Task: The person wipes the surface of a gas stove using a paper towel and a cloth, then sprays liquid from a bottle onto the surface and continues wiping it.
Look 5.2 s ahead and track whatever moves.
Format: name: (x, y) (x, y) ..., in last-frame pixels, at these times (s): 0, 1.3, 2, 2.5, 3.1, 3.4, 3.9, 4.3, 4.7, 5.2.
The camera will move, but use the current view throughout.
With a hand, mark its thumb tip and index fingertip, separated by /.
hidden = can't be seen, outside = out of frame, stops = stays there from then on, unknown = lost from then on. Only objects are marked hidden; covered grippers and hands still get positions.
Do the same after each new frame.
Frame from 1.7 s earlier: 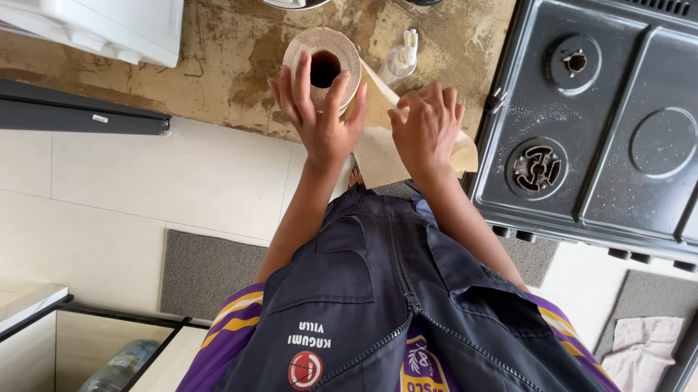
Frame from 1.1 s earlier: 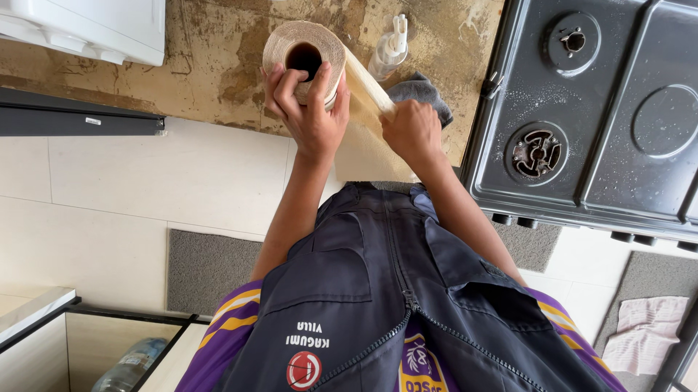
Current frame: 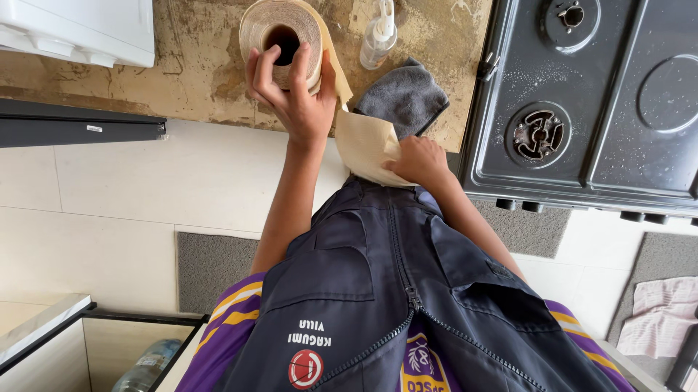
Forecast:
beige paper towel roll: (284, 48) (269, 58) stops
beige paper towel sheet: (369, 147) (525, 131) (525, 153) (506, 146) (502, 147) (509, 145) (502, 156) (527, 132) (506, 133) (514, 159)
left hand: (325, 53)/(305, 46) (493, 129)/(486, 108) (492, 137)/(485, 109) (470, 139)/(452, 117) (461, 158)/(452, 109) (454, 157)/(445, 107) (460, 138)/(456, 109) (512, 120)/(496, 70) (495, 134)/(493, 137) (515, 159)/(506, 112)
right hand: (386, 167)/(407, 155) (577, 137)/(570, 129) (570, 148)/(576, 125) (554, 151)/(576, 135) (485, 164)/(492, 149) (499, 160)/(499, 155) (483, 177)/(488, 164) (532, 139)/(537, 132) (532, 153)/(578, 113) (514, 157)/(518, 142)

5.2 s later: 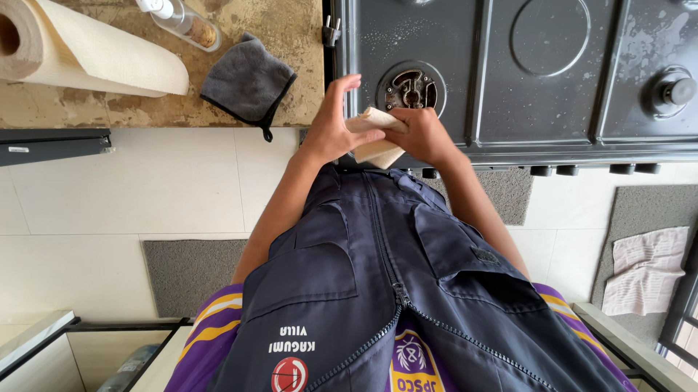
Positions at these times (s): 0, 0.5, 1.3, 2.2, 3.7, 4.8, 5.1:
beige paper towel sheet: (377, 133) (366, 114) (365, 63) (357, 49) outside outside outside
left hand: (375, 132)/(353, 86) (360, 121)/(358, 114) (331, 67)/(329, 59) (325, 42)/(329, 27) outside outside outside
right hand: (380, 130)/(383, 115) (356, 147)/(360, 98) (347, 89)/(361, 58) (349, 77)/(345, 48) outside outside outside

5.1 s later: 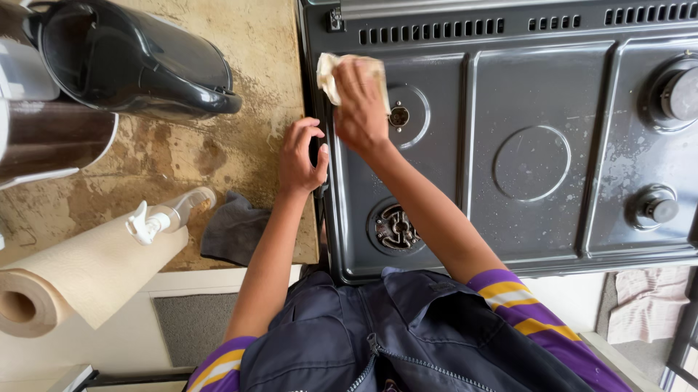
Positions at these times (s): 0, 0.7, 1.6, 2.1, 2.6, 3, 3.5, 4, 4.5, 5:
beige paper towel sheet: (347, 78) (423, 60) (443, 69) (366, 73) (444, 62) (438, 74) (420, 76) (426, 74) (419, 87) (370, 186)
left hand: (324, 144)/(319, 135) (322, 141)/(318, 134) (320, 141)/(315, 136) (315, 141)/(309, 137) (313, 142)/(308, 138) (306, 138)/(302, 134) (307, 138)/(301, 134) (305, 138)/(301, 134) (307, 138)/(301, 134) (290, 151)/(288, 145)
right hand: (352, 101)/(347, 66) (424, 85)/(430, 57) (426, 83)/(442, 63) (372, 99)/(369, 71) (432, 77)/(451, 44) (443, 102)/(442, 65) (416, 100)/(422, 67) (428, 85)/(438, 57) (420, 93)/(423, 69) (377, 207)/(372, 180)

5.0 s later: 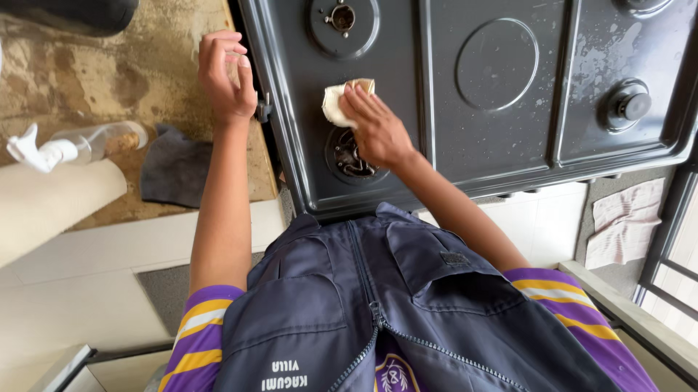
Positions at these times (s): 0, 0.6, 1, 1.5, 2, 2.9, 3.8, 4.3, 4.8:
beige paper towel sheet: (346, 101) (323, 80) (358, 66) (396, 62) (381, 18) (381, 51) (317, 62) (295, 82) (327, 211)
left hand: (243, 57)/(242, 53) (293, 130)/(281, 114) (297, 131)/(281, 114) (298, 128)/(282, 110) (295, 129)/(280, 109) (294, 128)/(280, 111) (289, 128)/(278, 112) (282, 127)/(270, 108) (291, 158)/(288, 144)
right hand: (356, 126)/(347, 93) (332, 109)/(328, 80) (350, 94)/(356, 55) (383, 92)/(388, 59) (369, 49)/(375, 15) (366, 77)/(380, 52) (317, 88)/(313, 55) (297, 104)/(295, 75) (331, 228)/(320, 208)

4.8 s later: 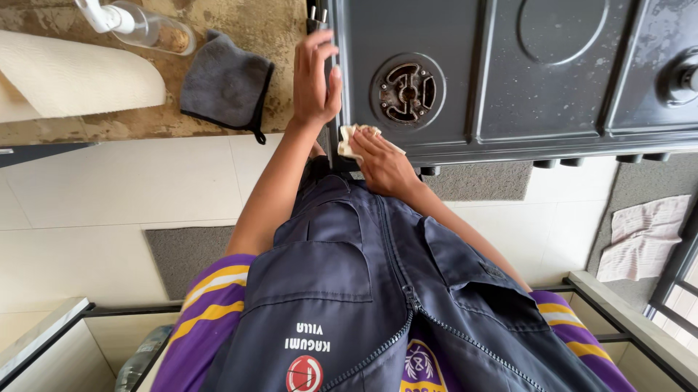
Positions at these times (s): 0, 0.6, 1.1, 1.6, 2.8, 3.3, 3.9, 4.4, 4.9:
beige paper towel sheet: (360, 142) (343, 156) (326, 134) (315, 138) (307, 113) (378, 146) (399, 160) (392, 145) (385, 136)
left hand: (337, 66)/(335, 51) (291, 150)/(291, 139) (298, 150)/(300, 141) (289, 153)/(294, 145) (289, 156)/(293, 149) (289, 153)/(294, 144) (307, 149)/(312, 142) (355, 143)/(354, 137) (346, 147)/(346, 141)
right hand: (362, 161)/(353, 138) (344, 179)/(333, 156) (322, 156)/(316, 130) (316, 163)/(306, 136) (313, 121)/(319, 87) (386, 156)/(377, 140) (400, 186)/(389, 157) (401, 159)/(389, 140) (367, 161)/(382, 122)

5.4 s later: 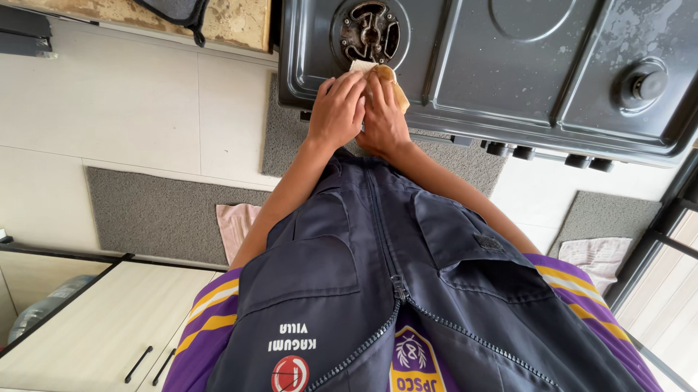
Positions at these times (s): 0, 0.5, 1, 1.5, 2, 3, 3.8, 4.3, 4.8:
beige paper towel sheet: (378, 83) (383, 94) (403, 97) (399, 96) (420, 23) (390, 129) (398, 113) (386, 102) outside
left hand: (363, 99)/(364, 83) (342, 80)/(347, 67) (383, 92)/(387, 76) (381, 95)/(382, 87) (368, 86)/(369, 76) (353, 72)/(357, 62) (389, 111)/(394, 101) (378, 89)/(382, 76) (352, 77)/(353, 64)
right hand: (358, 119)/(361, 83) (389, 84)/(376, 80) (414, 88)/(412, 79) (388, 121)/(391, 91) (434, 33)/(425, 12) (410, 131)/(399, 121) (408, 115)/(419, 74) (382, 131)/(394, 101) (457, 7)/outside

